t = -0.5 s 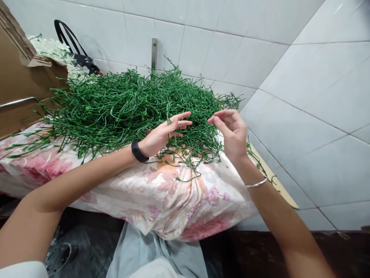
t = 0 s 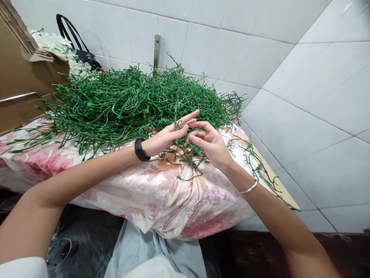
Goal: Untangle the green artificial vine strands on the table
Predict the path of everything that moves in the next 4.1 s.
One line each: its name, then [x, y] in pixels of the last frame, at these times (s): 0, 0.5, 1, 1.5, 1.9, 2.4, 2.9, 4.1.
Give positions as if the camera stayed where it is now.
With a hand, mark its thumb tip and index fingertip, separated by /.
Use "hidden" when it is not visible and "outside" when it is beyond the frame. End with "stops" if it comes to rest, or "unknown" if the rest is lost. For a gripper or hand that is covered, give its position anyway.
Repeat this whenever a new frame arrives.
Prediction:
small tangle of green vine strands: [178, 139] [179, 139] [179, 141] [178, 142] [176, 145] [170, 139] [175, 140] [179, 142]
short green vine sprig: hidden [193, 130] [194, 129] [191, 131] [193, 135] [244, 126] hidden hidden
left hand: [192, 126]/[200, 113] [189, 122]/[182, 130] [190, 130]/[187, 127] [191, 131]/[188, 133] [193, 135]/[186, 141] [184, 125]/[181, 132] [187, 130]/[189, 129] [190, 127]/[195, 135]
right hand: [191, 136]/[192, 127] [198, 133]/[197, 127] [201, 133]/[202, 126] [198, 135]/[197, 125] [200, 132]/[201, 122] [240, 110]/[251, 107] [217, 121]/[220, 111] [252, 106]/[243, 102]

